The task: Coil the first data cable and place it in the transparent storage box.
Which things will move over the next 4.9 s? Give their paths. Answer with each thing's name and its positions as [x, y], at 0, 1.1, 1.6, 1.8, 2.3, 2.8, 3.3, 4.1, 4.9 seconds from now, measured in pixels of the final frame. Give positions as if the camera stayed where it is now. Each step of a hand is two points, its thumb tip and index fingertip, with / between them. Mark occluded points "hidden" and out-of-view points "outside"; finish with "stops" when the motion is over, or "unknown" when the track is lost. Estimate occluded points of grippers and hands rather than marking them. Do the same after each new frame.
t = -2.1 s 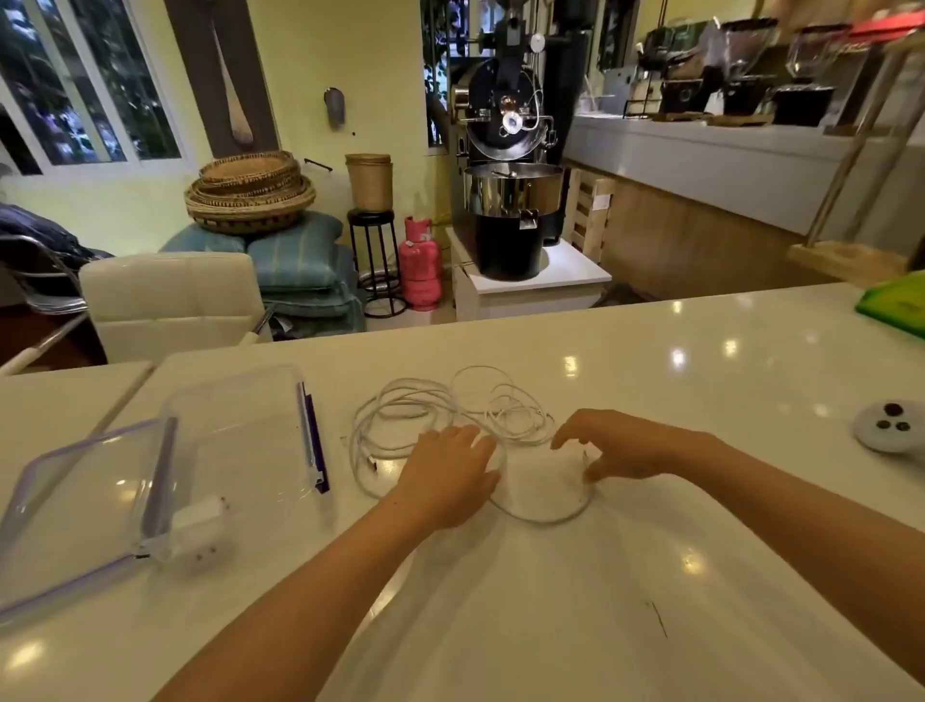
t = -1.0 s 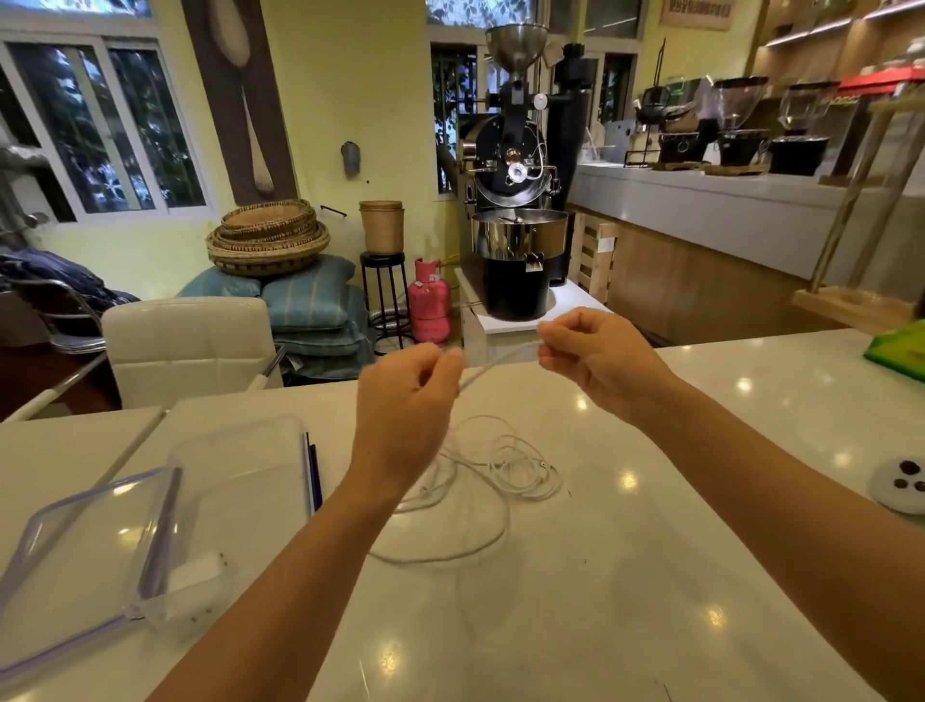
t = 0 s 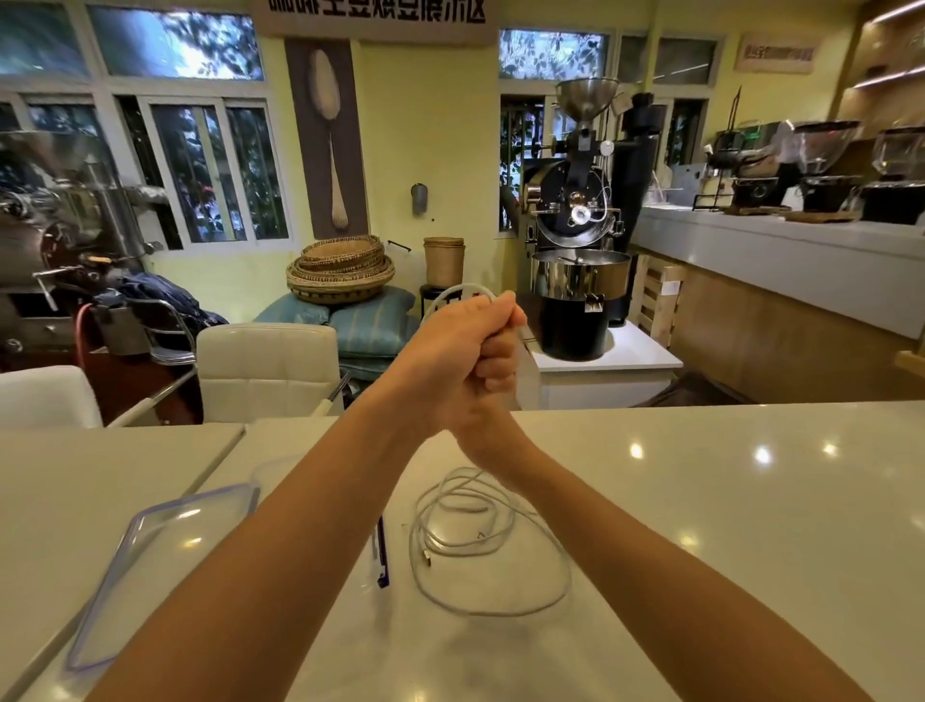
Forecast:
grey-white USB data cable: [465, 427] [484, 380] [474, 387] [441, 378] [491, 410] [506, 378] [436, 357] [508, 370] [474, 385]
left hand: [509, 293]/[520, 326] [488, 356]/[497, 384] [491, 314]/[497, 343] [471, 324]/[476, 359] [498, 385]/[513, 420] [530, 332]/[529, 364] [476, 330]/[475, 365] [529, 325]/[527, 363] [505, 361]/[494, 408]
right hand: [446, 407]/[424, 414] [488, 306]/[496, 303] [434, 416]/[424, 423] [456, 429]/[432, 424] [508, 334]/[525, 334] [471, 378]/[485, 371] [443, 417]/[433, 432] [512, 329]/[504, 338] [510, 371]/[513, 391]

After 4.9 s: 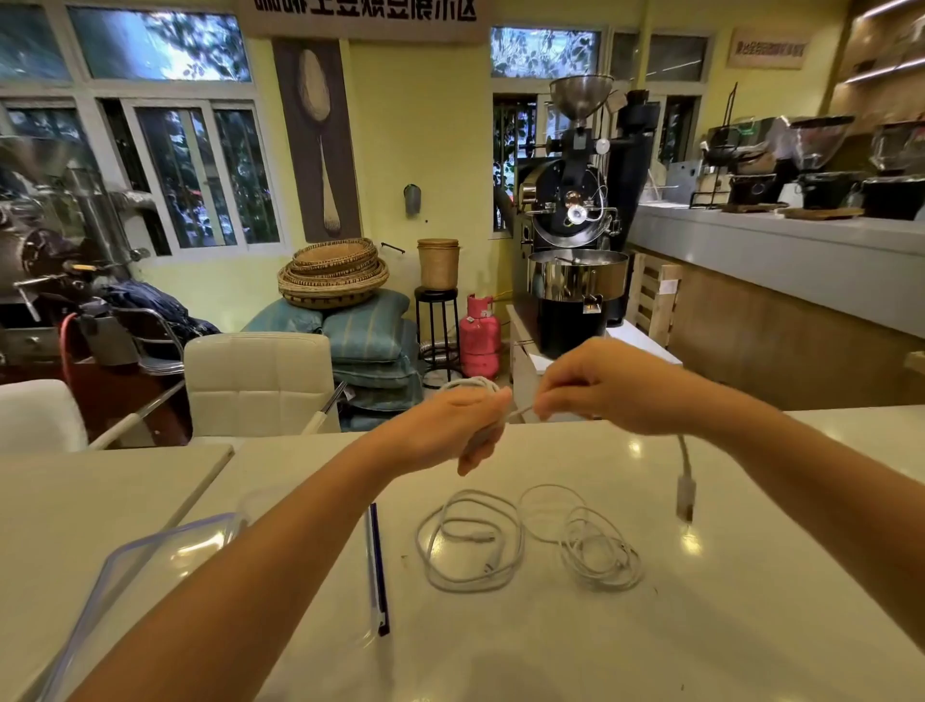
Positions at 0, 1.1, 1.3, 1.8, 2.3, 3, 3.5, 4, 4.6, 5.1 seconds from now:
grey-white USB data cable: [480, 412] [457, 409] [458, 423] [476, 434] [491, 433] [491, 437] [495, 424] [497, 423] [456, 394] [463, 415]
left hand: [514, 386]/[503, 439] [465, 348]/[456, 386] [470, 367]/[453, 403] [500, 383]/[477, 417] [480, 368]/[480, 408] [476, 386]/[481, 426] [474, 370]/[477, 413] [473, 372]/[474, 418] [417, 350]/[430, 389] [432, 368]/[441, 401]
right hand: [520, 398]/[525, 421] [464, 468]/[464, 494] [470, 487]/[468, 512] [473, 452]/[488, 437] [482, 416]/[491, 408] [472, 447]/[471, 407] [474, 436]/[500, 356] [490, 397]/[488, 432] [507, 450]/[498, 420] [493, 407]/[500, 419]

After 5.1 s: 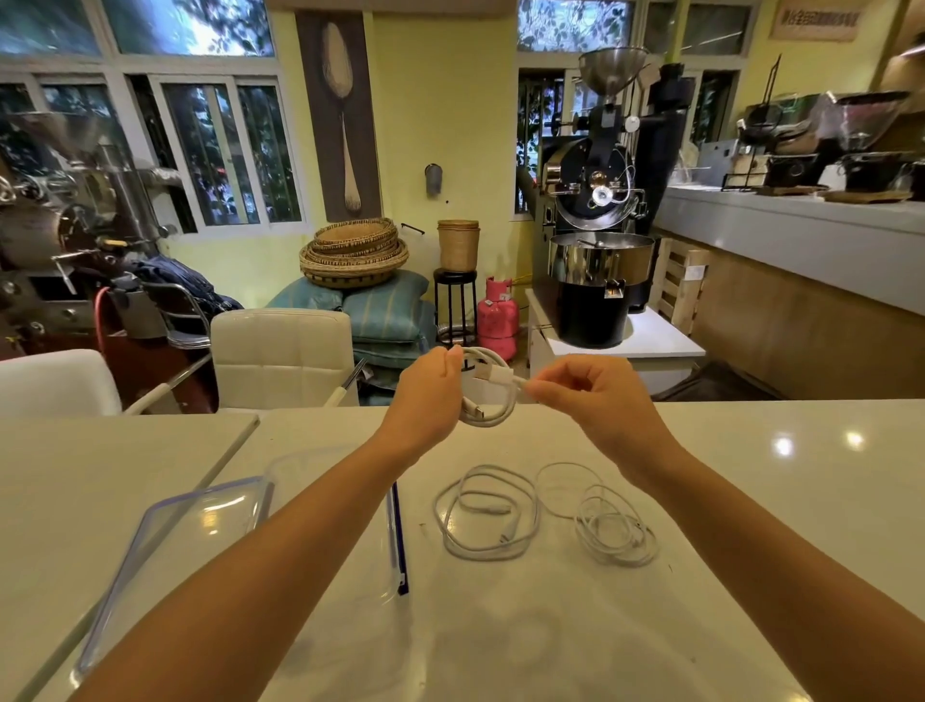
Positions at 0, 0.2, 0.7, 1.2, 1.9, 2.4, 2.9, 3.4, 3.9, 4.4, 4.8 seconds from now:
grey-white USB data cable: [486, 386] [483, 386] [483, 387] [484, 388] [468, 374] [453, 378] [383, 397] [308, 482] [297, 510] [310, 507] [305, 511]
left hand: [455, 340]/[464, 373] [451, 336]/[466, 373] [470, 338]/[474, 374] [475, 338]/[475, 378] [444, 348]/[458, 372] [428, 342]/[442, 374] [386, 375]/[402, 397] [309, 474]/[311, 475] [301, 484]/[306, 474] [298, 486]/[307, 475] [361, 430]/[366, 432]
right hand: [516, 378]/[523, 389] [504, 392]/[517, 399] [485, 418]/[501, 422] [477, 397]/[472, 407] [462, 417]/[503, 320] [452, 421]/[454, 388] [424, 378]/[399, 394] [342, 483]/[353, 465] [331, 538]/[339, 517] [336, 508]/[345, 494] [381, 442]/[381, 430]

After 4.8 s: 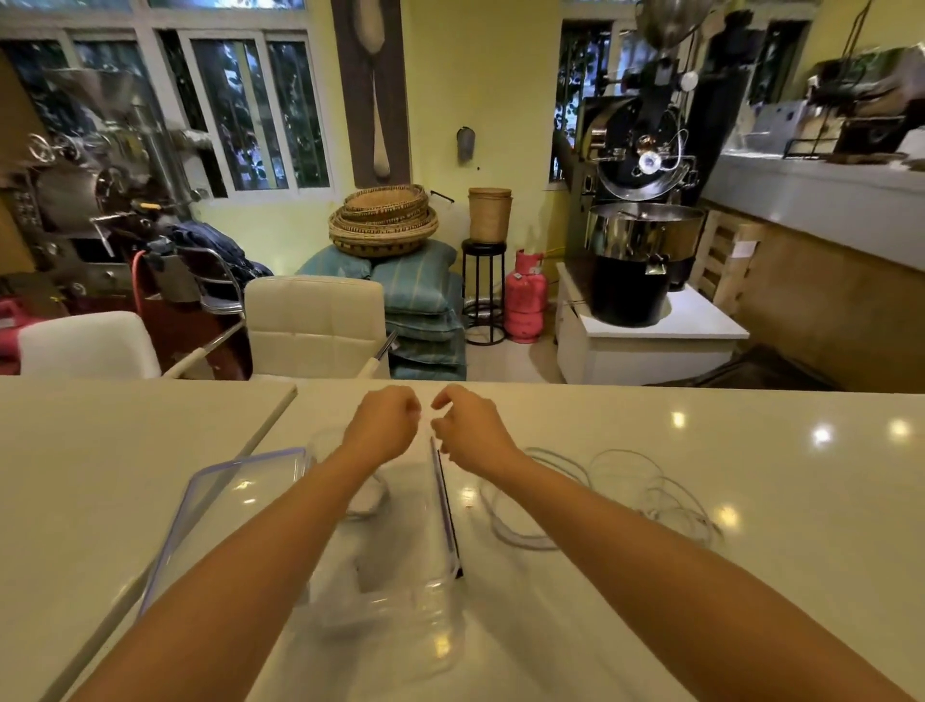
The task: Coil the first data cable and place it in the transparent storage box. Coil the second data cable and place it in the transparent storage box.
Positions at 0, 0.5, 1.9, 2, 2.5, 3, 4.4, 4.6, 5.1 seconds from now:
white USB data cable: [535, 498] [540, 497] [577, 461] [592, 463] [635, 422] [583, 384] [621, 358] [636, 350] [620, 310]
left hand: [407, 407]/[412, 409] [518, 467]/[522, 452] [605, 343]/[604, 320] [618, 336]/[626, 318] [667, 329]/[693, 328] [590, 318]/[598, 326] [622, 277]/[638, 316] [643, 260]/[662, 299] [630, 200]/[647, 233]
right hand: [429, 420]/[428, 408] [560, 480]/[555, 468] [612, 352]/[603, 360] [624, 334]/[615, 347] [602, 349]/[577, 352] [586, 439]/[565, 437] [638, 313]/[642, 295] [619, 280]/[627, 246] [580, 340]/[557, 349]

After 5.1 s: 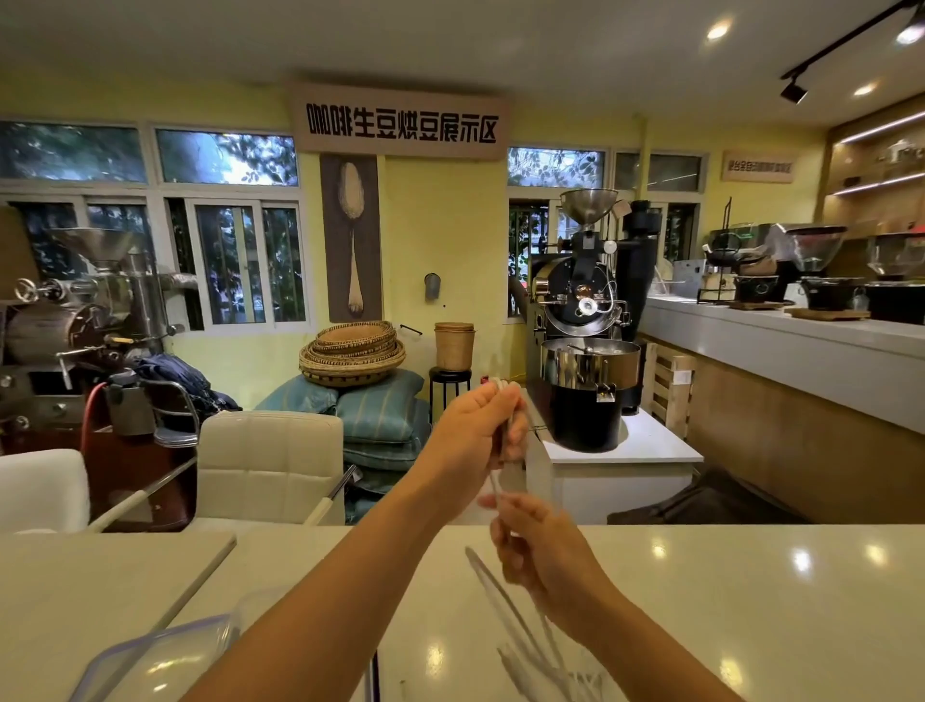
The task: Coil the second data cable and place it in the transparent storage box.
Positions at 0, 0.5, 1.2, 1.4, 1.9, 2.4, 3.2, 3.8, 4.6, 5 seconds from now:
white USB data cable: [500, 485] [520, 481] [534, 514] [532, 505] [525, 459] [497, 437] [537, 505] [531, 473] [526, 483] [536, 505]
left hand: [516, 385]/[526, 415] [501, 453]/[498, 479] [549, 467]/[557, 510] [544, 459]/[554, 502] [545, 384]/[559, 418] [512, 438]/[510, 458] [547, 456]/[563, 504] [542, 411]/[560, 453] [524, 463]/[545, 509] [550, 474]/[559, 527]
right hand: [492, 498]/[470, 508] [559, 467]/[544, 491] [527, 448]/[522, 451] [529, 456]/[530, 463] [513, 477]/[506, 507] [533, 505]/[519, 513] [531, 437]/[525, 451] [528, 488]/[507, 526] [544, 408]/[528, 422] [545, 434]/[545, 450]

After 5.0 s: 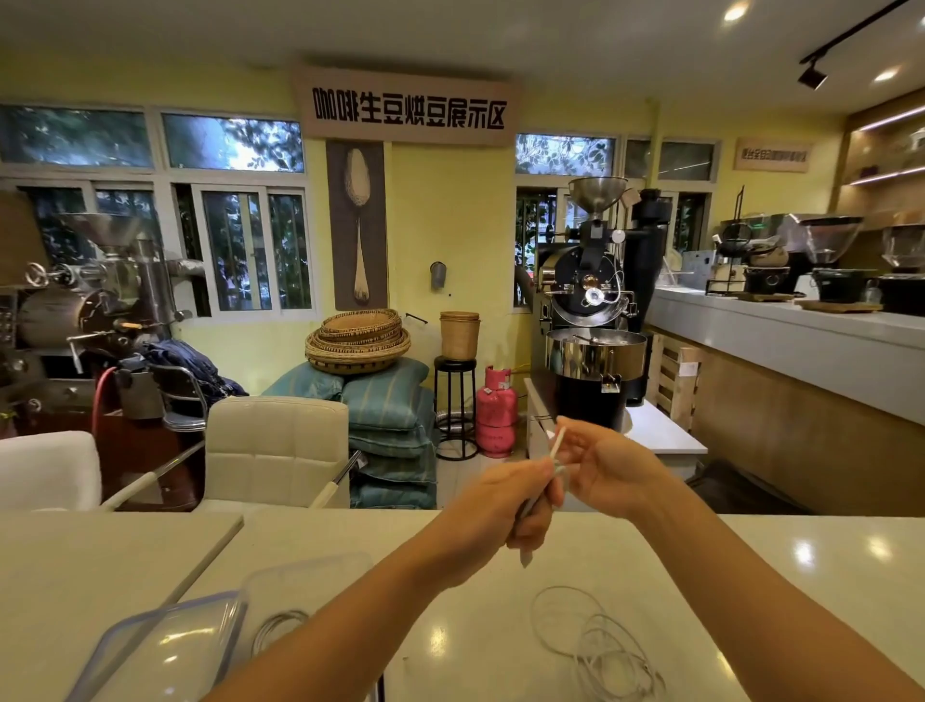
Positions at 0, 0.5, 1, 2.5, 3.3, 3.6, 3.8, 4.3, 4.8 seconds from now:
white USB data cable: [539, 489] [521, 466] [488, 473] [507, 475] [474, 494] [463, 492] [441, 489] [370, 543] [328, 623]
left hand: [553, 458]/[562, 510] [510, 406]/[529, 443] [475, 407]/[496, 441] [515, 455]/[511, 452] [477, 459]/[501, 451] [463, 499]/[467, 450] [432, 481]/[425, 468] [353, 536]/[342, 527] [315, 620]/[299, 621]
right hand: [549, 420]/[549, 435] [521, 494]/[506, 506] [476, 548]/[463, 539] [493, 465]/[499, 437] [466, 495]/[452, 478] [455, 481]/[452, 457] [449, 477]/[438, 463] [368, 512]/[376, 502] [340, 583]/[332, 569]

